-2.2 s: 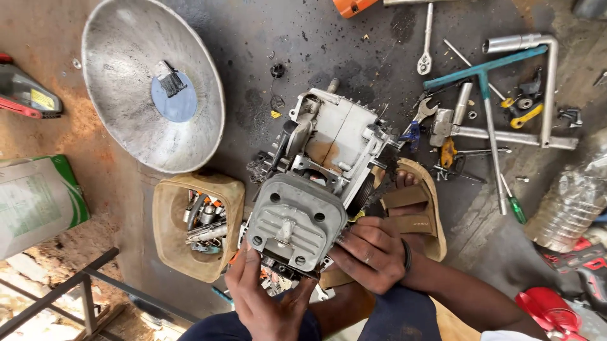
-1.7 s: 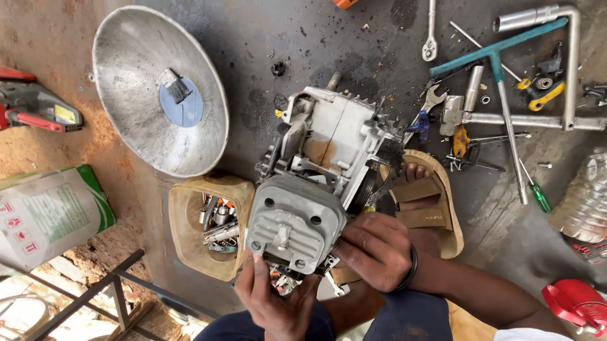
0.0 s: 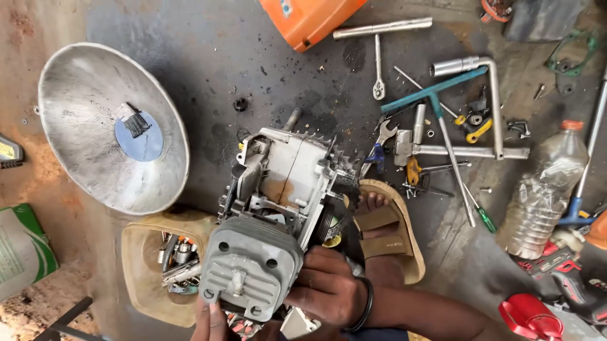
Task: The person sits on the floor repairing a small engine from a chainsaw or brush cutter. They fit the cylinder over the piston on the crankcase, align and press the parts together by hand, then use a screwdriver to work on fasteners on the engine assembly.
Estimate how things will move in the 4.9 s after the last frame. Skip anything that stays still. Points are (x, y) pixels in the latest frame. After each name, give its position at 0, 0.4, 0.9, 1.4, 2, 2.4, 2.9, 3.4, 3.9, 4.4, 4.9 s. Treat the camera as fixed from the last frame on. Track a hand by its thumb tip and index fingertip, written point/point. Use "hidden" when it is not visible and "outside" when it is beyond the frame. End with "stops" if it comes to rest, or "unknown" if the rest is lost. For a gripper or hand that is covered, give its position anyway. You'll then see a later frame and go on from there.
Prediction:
grey finned engine cylinder: (249, 266) (251, 268) (244, 272) (250, 269) (252, 264) (259, 262) (269, 255) (266, 257) (275, 245) (277, 242) (265, 247)
left hand: (230, 323)/(208, 308) (221, 310)/(209, 293) (216, 316)/(214, 296) (256, 312)/(213, 295) (277, 309)/(216, 282) (281, 307)/(216, 288) (284, 297)/(225, 291) (282, 296)/(223, 292) (274, 300)/(230, 286) (261, 302)/(230, 283) (257, 316)/(228, 286)
right hand: (286, 295)/(279, 286) (288, 292)/(291, 279) (285, 302)/(280, 288) (290, 300)/(284, 290) (293, 290)/(295, 280) (294, 293)/(287, 283) (301, 297)/(293, 284) (284, 293)/(286, 283) (287, 288)/(282, 285) (294, 285)/(282, 276) (288, 320)/(282, 283)

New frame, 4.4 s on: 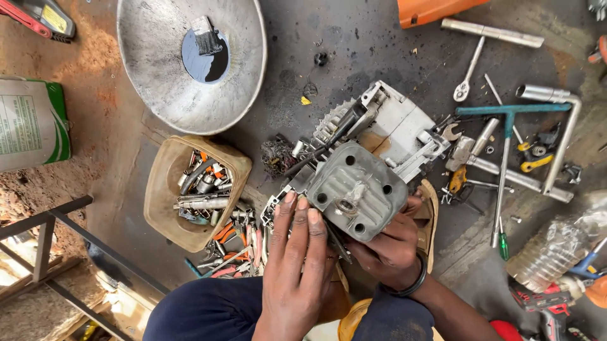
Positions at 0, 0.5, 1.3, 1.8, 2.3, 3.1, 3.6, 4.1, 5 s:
grey finned engine cylinder: (357, 191) (356, 190) (361, 189) (361, 186) (355, 185) (353, 182) (347, 189) (331, 196) (336, 195)
left hand: (326, 242)/(316, 211) (325, 251)/(319, 212) (321, 253)/(317, 214) (329, 258)/(319, 213) (333, 240)/(314, 205) (339, 232)/(316, 199) (332, 225)/(311, 202) (324, 247)/(286, 206) (323, 243)/(286, 207)
right hand: (347, 239)/(345, 226) (342, 267)/(348, 231) (356, 239)/(355, 227) (359, 234)/(357, 223) (359, 231)/(369, 217) (371, 233)/(362, 218) (359, 224)/(375, 217) (363, 227)/(372, 220) (364, 229)/(370, 218)

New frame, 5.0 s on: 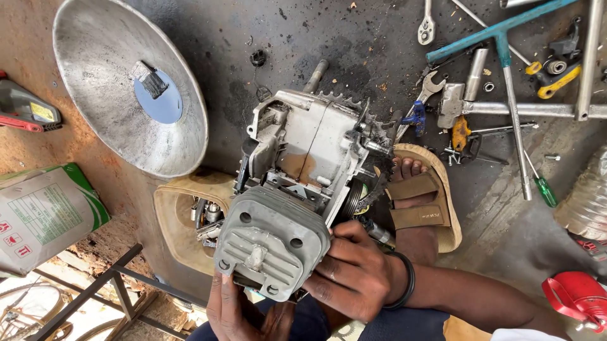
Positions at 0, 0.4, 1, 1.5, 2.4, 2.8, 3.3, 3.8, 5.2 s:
grey finned engine cylinder: (270, 242) (270, 239) (294, 220) (286, 225) (286, 223) (287, 226) (287, 225) (284, 228) (292, 221)
left hand: (286, 285)/(218, 274) (282, 280)/(218, 273) (271, 280)/(243, 261) (272, 294)/(240, 280) (269, 317)/(255, 301) (276, 316)/(263, 297) (269, 318)/(255, 304) (271, 321)/(261, 303) (282, 314)/(272, 288)
right hand: (298, 279)/(298, 269) (290, 282)/(291, 270) (319, 288)/(343, 282) (296, 288)/(320, 284) (306, 286)/(326, 278) (305, 289)/(327, 288) (307, 289)/(330, 295) (302, 291)/(333, 300) (307, 293)/(343, 306)

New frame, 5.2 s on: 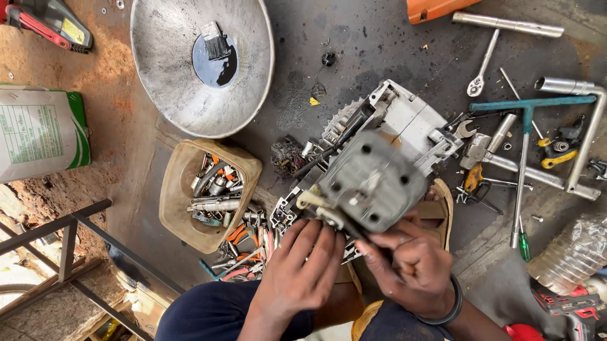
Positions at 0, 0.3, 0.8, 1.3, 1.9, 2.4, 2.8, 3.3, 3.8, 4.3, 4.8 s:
left hand: (336, 261)/(340, 233) (330, 238)/(311, 226) (352, 232)/(321, 207) (346, 251)/(347, 240) (341, 251)/(346, 233) (337, 267)/(351, 236) (347, 256)/(357, 232) (346, 249)/(354, 226) (338, 239)/(337, 224) (335, 231)/(333, 220) (336, 249)/(337, 230)
right hand: (363, 249)/(400, 265) (366, 244)/(406, 252) (369, 242)/(406, 241) (368, 249)/(403, 242) (369, 249)/(404, 244) (368, 248)/(399, 243) (371, 244)/(399, 244) (369, 244)/(401, 228) (364, 238)/(390, 230) (357, 237)/(384, 233) (357, 241)/(384, 248)

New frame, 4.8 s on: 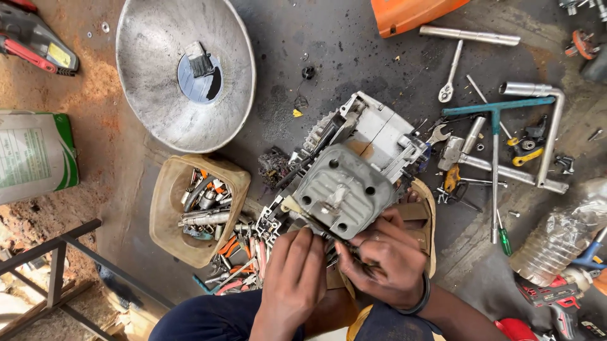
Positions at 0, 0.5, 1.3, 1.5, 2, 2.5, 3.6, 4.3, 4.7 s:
grey finned engine cylinder: (343, 191) (331, 196) (309, 214) (306, 211) (303, 210) (310, 202) (313, 202) (308, 205) (308, 206)
left hand: (320, 253)/(318, 234) (314, 243)/(296, 229) (345, 233)/(295, 170) (343, 231)/(291, 166) (337, 232)/(286, 164) (343, 226)/(302, 153) (346, 224)/(302, 150) (345, 226)/(299, 155) (343, 225)/(298, 154)
right hand: (338, 244)/(362, 249) (338, 252)/(354, 244) (343, 161)/(361, 153) (333, 157)/(344, 151) (345, 166)/(353, 158) (337, 162)/(344, 154) (343, 156)/(344, 150) (355, 168)/(353, 157) (348, 173)/(352, 160)

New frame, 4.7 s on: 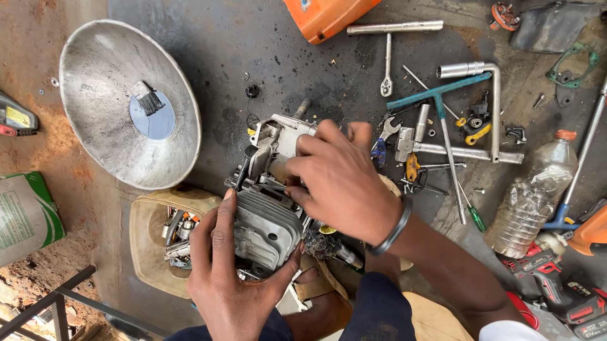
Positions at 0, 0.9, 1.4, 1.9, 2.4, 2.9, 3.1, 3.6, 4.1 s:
grey finned engine cylinder: (266, 232) (268, 227) (269, 225) (274, 216) (274, 225) (274, 225) (274, 225) (274, 225) (271, 249)
green-handled screwdriver: (472, 210) (472, 210) (472, 210) (472, 210) (472, 210) (472, 210) (483, 228) (530, 260) outside
left hand: (294, 249)/(230, 193) (291, 250)/(223, 191) (289, 249)/(220, 190) (290, 248)/(222, 185) (288, 259)/(208, 203) (348, 273)/(344, 272) (358, 266)/(350, 258) (325, 299)/(326, 298) (274, 303)/(218, 261)
right hand: (292, 196)/(294, 182) (295, 198)/(304, 189) (296, 200)/(301, 192) (345, 203)/(329, 193) (456, 201)/(461, 194) (474, 234)/(488, 227) (484, 220)/(494, 209) (574, 223)/(586, 214) (466, 315)/(465, 279)

